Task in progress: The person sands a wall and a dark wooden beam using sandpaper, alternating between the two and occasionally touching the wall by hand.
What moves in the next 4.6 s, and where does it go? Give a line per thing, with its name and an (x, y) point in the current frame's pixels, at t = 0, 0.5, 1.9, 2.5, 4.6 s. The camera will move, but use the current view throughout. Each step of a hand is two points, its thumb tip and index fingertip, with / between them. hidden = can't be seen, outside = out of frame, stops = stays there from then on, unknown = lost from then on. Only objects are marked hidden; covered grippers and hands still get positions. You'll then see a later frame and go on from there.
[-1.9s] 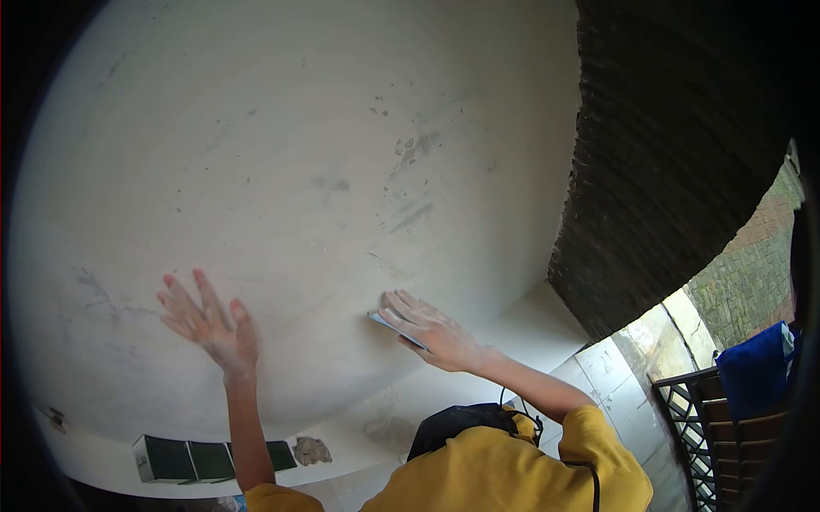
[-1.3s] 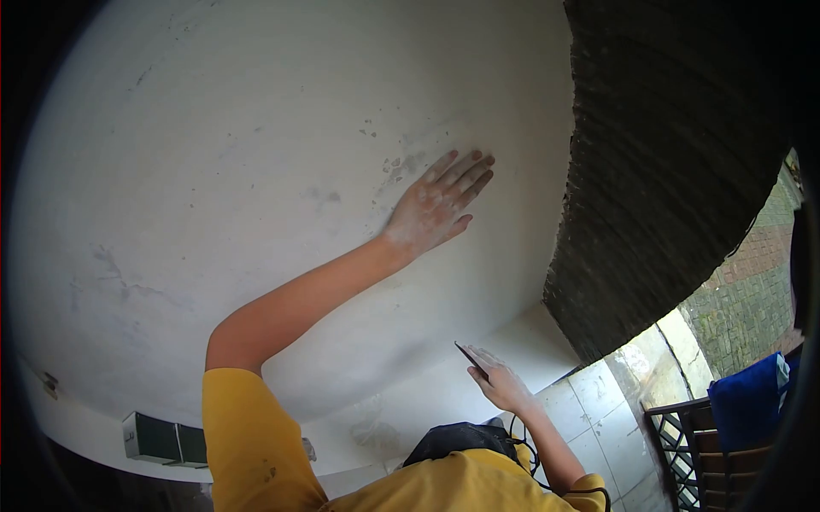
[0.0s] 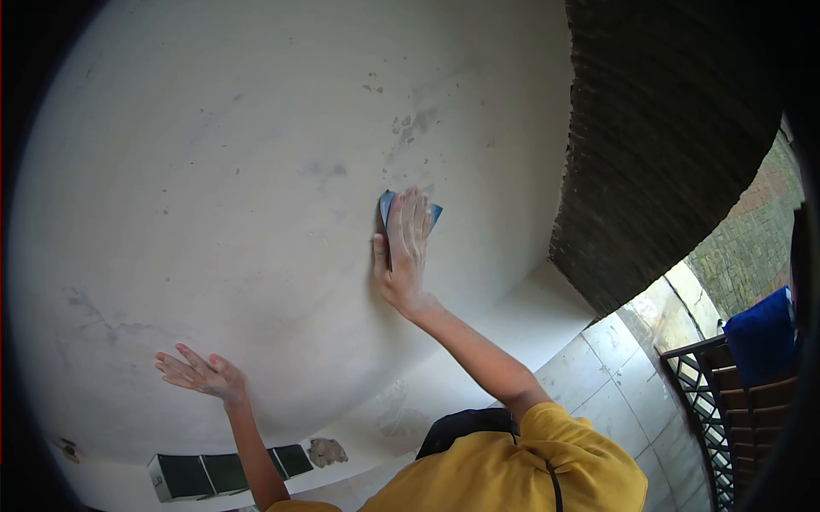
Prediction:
folded sandpaper sheet, reddish-brown with blue back: (409, 215) (412, 267) (97, 366) (98, 367) hidden
left hand: (210, 353)/(175, 341) (211, 362)/(177, 346) (166, 440)/(148, 433) stops
right hand: (376, 228)/(401, 185) (393, 285)/(401, 258) (98, 363)/(73, 353) (105, 369)/(80, 357) (121, 379)/(97, 372)

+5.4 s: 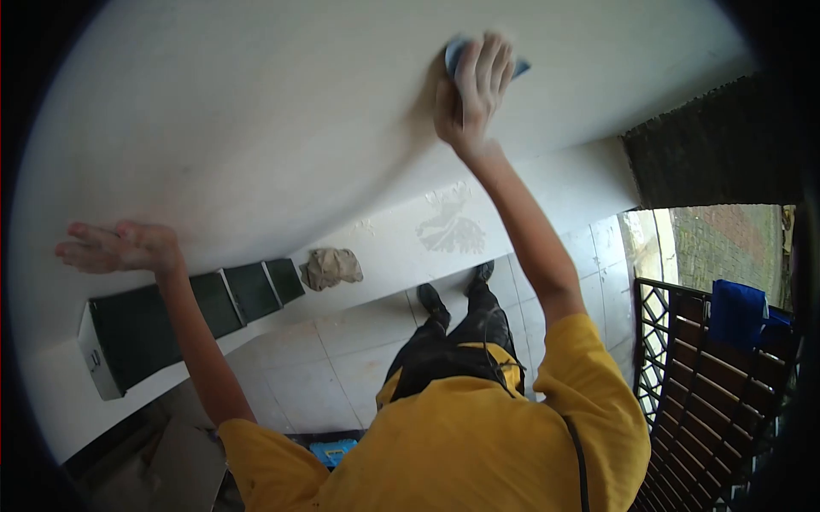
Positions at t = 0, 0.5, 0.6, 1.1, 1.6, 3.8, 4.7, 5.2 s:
folded sandpaper sheet, reddish-brown with blue back: (482, 64) (466, 76) (463, 78) (457, 200) (485, 169) hidden outside outside

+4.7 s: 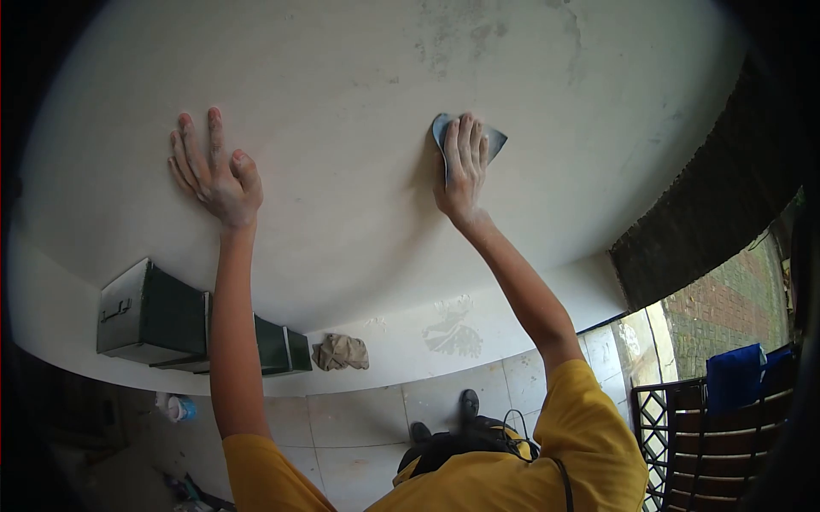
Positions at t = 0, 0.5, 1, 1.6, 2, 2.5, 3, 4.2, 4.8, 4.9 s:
folded sandpaper sheet, reddish-brown with blue back: (466, 141) (467, 142) (473, 70) (467, 149) (459, 206) (452, 249) (457, 237) (453, 208) (493, 324) (497, 337)
left hand: (238, 148)/(216, 107) (241, 149)/(219, 107) (241, 150)/(220, 106) (241, 150)/(220, 106) (240, 152)/(219, 107) (249, 150)/(231, 106) (254, 157)/(231, 108) (242, 184)/(230, 141) (250, 183)/(233, 139) (251, 181)/(235, 137)
right hand: (444, 155)/(454, 120) (447, 154)/(441, 127) (437, 48)/(439, 4) (448, 154)/(449, 131) (433, 4)/outside (445, 256)/(443, 239) (440, 241)/(460, 222) (427, 215)/(444, 190) (440, 65)/(445, 32) (448, 53)/(451, 17)

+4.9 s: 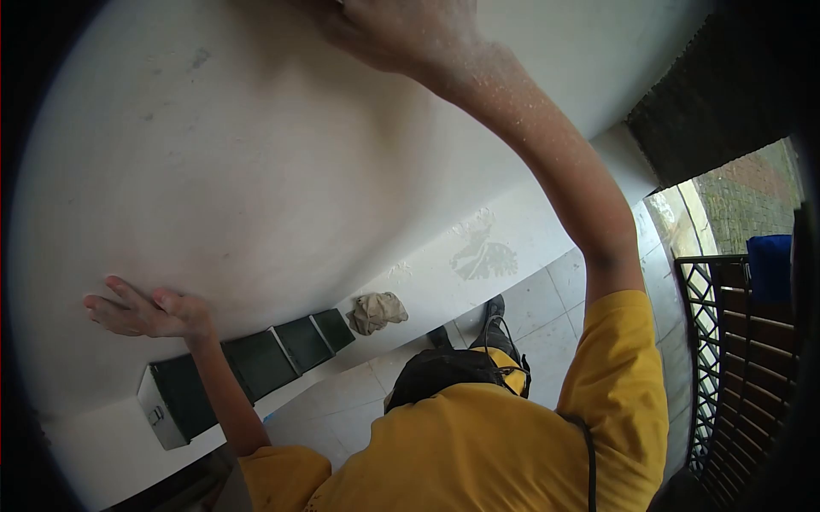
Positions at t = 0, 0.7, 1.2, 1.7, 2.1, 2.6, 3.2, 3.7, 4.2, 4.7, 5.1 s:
folded sandpaper sheet, reddish-brown with blue back: (533, 268) (562, 308) (592, 350) (610, 338) (629, 288) (651, 170) (666, 141) (642, 139) (621, 180) (646, 184) (629, 173)
left hand: (155, 294)/(106, 269) (216, 258)/(159, 256) (462, 327)/(453, 295) unknown

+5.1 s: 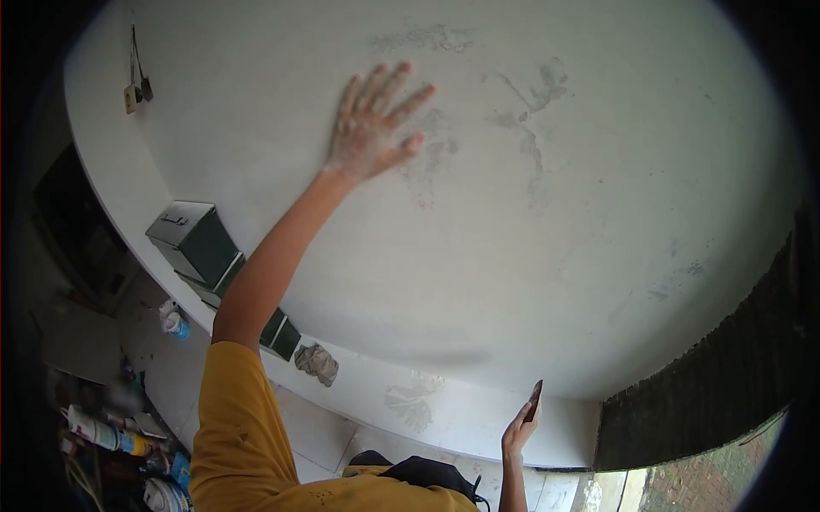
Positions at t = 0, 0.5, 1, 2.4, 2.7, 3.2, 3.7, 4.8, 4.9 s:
folded sandpaper sheet, reddish-brown with blue back: (533, 401) (472, 320) (368, 176) (372, 170) (362, 142) (341, 87) (388, 172) (357, 103) (359, 136)
left hand: (421, 133)/(434, 89) (329, 192)/(324, 157) (245, 174)/(245, 149) stops
right hand: (529, 402)/(538, 389) (464, 322)/(480, 295) (358, 183)/(350, 151) (364, 178)/(353, 149) (304, 35)/(295, 2) (320, 80)/(313, 44) (384, 181)/(377, 151) (356, 116)/(340, 81) (370, 153)/(346, 124)

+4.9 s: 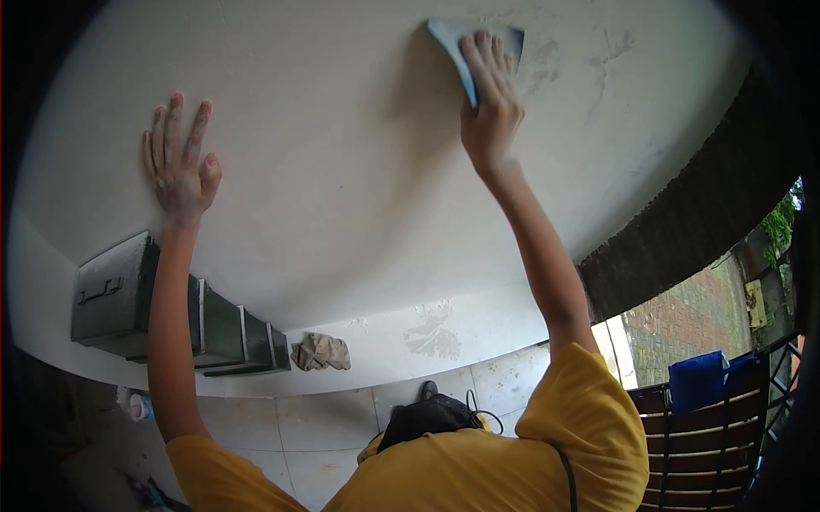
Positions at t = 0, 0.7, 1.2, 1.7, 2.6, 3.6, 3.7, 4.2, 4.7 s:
folded sandpaper sheet, reddish-brown with blue back: (478, 54) (494, 241) (501, 199) (494, 213) (550, 120) (678, 183) (671, 161) (639, 103) (661, 118)
left hand: (210, 150)/(208, 101) (207, 150)/(209, 104) (208, 150)/(212, 103) (209, 151)/(210, 103) (208, 150)/(208, 102) (238, 160)/(219, 113) (267, 193)/(240, 157) (390, 344)/(374, 330) (404, 419)/(401, 419)
right hand: (481, 76)/(467, 37) (504, 239)/(494, 239) (517, 201)/(504, 205) (525, 198)/(502, 200) (576, 132)/(566, 158) (657, 179)/(664, 184) (658, 173)/(666, 177) (636, 128)/(641, 124) (654, 138)/(657, 139)

